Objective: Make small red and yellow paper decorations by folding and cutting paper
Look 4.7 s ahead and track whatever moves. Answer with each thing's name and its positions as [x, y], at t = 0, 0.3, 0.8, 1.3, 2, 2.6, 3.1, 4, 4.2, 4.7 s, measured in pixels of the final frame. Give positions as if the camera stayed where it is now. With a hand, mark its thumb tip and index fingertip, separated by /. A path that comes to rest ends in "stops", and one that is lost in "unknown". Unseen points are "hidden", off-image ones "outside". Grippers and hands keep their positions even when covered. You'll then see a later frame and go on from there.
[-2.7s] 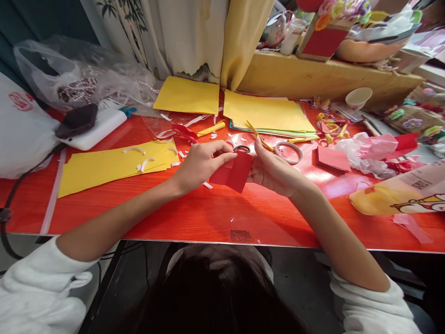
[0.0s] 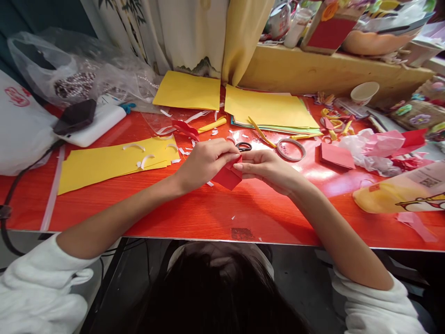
left hand: [237, 155]/[240, 161] [238, 156]/[240, 161] [237, 156]/[239, 161] [236, 157]/[239, 160] [237, 157]/[240, 160] [239, 159]/[239, 164] [239, 157]/[234, 165] [236, 154]/[232, 161] [238, 154]/[234, 162] [235, 158]/[231, 165]
right hand: [235, 166]/[226, 162] [234, 168]/[225, 164] [234, 169]/[226, 164] [234, 169]/[227, 165] [233, 169]/[226, 164] [232, 176]/[222, 162] [232, 176]/[222, 160] [231, 164]/[229, 170] [234, 159]/[234, 168] [239, 156]/[237, 165]

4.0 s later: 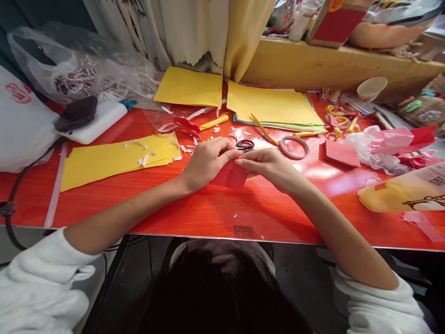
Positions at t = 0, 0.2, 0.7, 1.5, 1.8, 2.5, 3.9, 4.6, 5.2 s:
folded red paper piece: [232, 174] [232, 172] [235, 167] [235, 169] [235, 170] [233, 173] [227, 163] [237, 159] [231, 148]
left hand: [239, 151]/[235, 158] [241, 151]/[236, 159] [238, 155]/[234, 163] [238, 155]/[233, 163] [238, 156]/[233, 163] [239, 153]/[237, 160] [234, 140]/[231, 147] [240, 144]/[238, 139] [232, 135]/[236, 127]
right hand: [234, 161]/[232, 167] [238, 156]/[237, 166] [242, 153]/[240, 162] [238, 157]/[241, 164] [238, 158]/[243, 165] [239, 157]/[236, 169] [239, 159]/[233, 155] [246, 146]/[249, 153] [238, 154]/[242, 160]

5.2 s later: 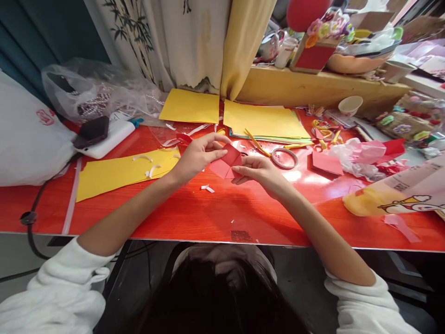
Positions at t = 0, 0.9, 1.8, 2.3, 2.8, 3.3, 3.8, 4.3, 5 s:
folded red paper piece: [227, 162] [235, 166] [231, 171] [231, 166] [229, 166] [229, 172] [231, 172] [230, 173] [232, 168]
left hand: [227, 152]/[231, 145] [233, 157]/[235, 157] [231, 156]/[232, 154] [235, 160]/[237, 154] [239, 159]/[238, 157] [236, 160]/[240, 156] [236, 161]/[239, 159] [236, 162]/[239, 161] [235, 158]/[236, 156]
right hand: [233, 167]/[236, 172] [240, 159]/[239, 166] [240, 167]/[235, 165] [245, 158]/[236, 162] [240, 166]/[238, 162] [243, 164]/[238, 160] [242, 163]/[237, 160] [241, 163]/[237, 165] [244, 159]/[242, 157]

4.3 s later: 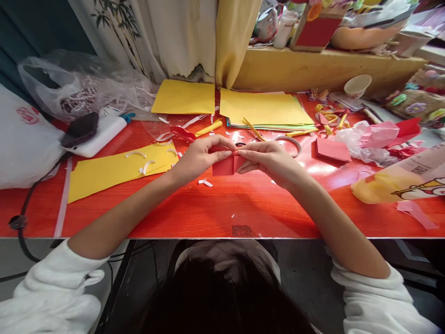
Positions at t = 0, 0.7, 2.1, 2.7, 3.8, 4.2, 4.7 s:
left hand: [233, 152]/[237, 150] [232, 147]/[234, 145] [227, 154]/[242, 149] [234, 157]/[232, 154] [235, 157]/[231, 160] [233, 163]/[233, 164] [234, 159]/[233, 160]
right hand: [239, 152]/[235, 155] [242, 148]/[240, 146] [242, 147]/[239, 151] [236, 149]/[236, 155] [232, 152]/[234, 160] [236, 155]/[234, 160] [236, 157]/[233, 155]

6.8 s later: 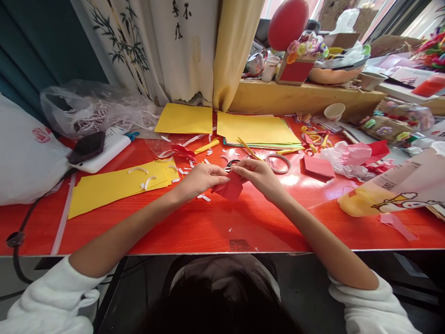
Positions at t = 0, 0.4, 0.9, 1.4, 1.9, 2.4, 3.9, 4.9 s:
folded red paper piece: [230, 186] [232, 186] [231, 185] [232, 185] [237, 183] [233, 194] [236, 178] [237, 178]
left hand: [232, 180]/[228, 182] [233, 179]/[229, 181] [232, 180]/[229, 183] [232, 179]/[230, 183] [234, 183]/[232, 185] [234, 187]/[231, 189] [228, 169]/[229, 169] [229, 170]/[232, 168]
right hand: [232, 166]/[234, 175] [235, 163]/[239, 175] [235, 166]/[238, 174] [234, 168]/[237, 174] [237, 164]/[236, 168] [230, 176]/[232, 181] stops

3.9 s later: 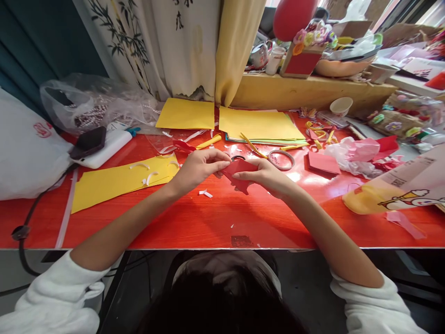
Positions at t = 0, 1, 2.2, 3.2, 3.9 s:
folded red paper piece: [239, 173] [240, 174] [240, 182] [242, 186] [239, 188]
left hand: [231, 164]/[231, 165] [231, 166]/[235, 164] [231, 166]/[234, 168] [229, 171]/[236, 172] [233, 169]/[228, 176]
right hand: [234, 175]/[231, 174] [235, 172]/[229, 168] [234, 173]/[228, 177] [235, 174]/[228, 180] [228, 180]/[228, 186]

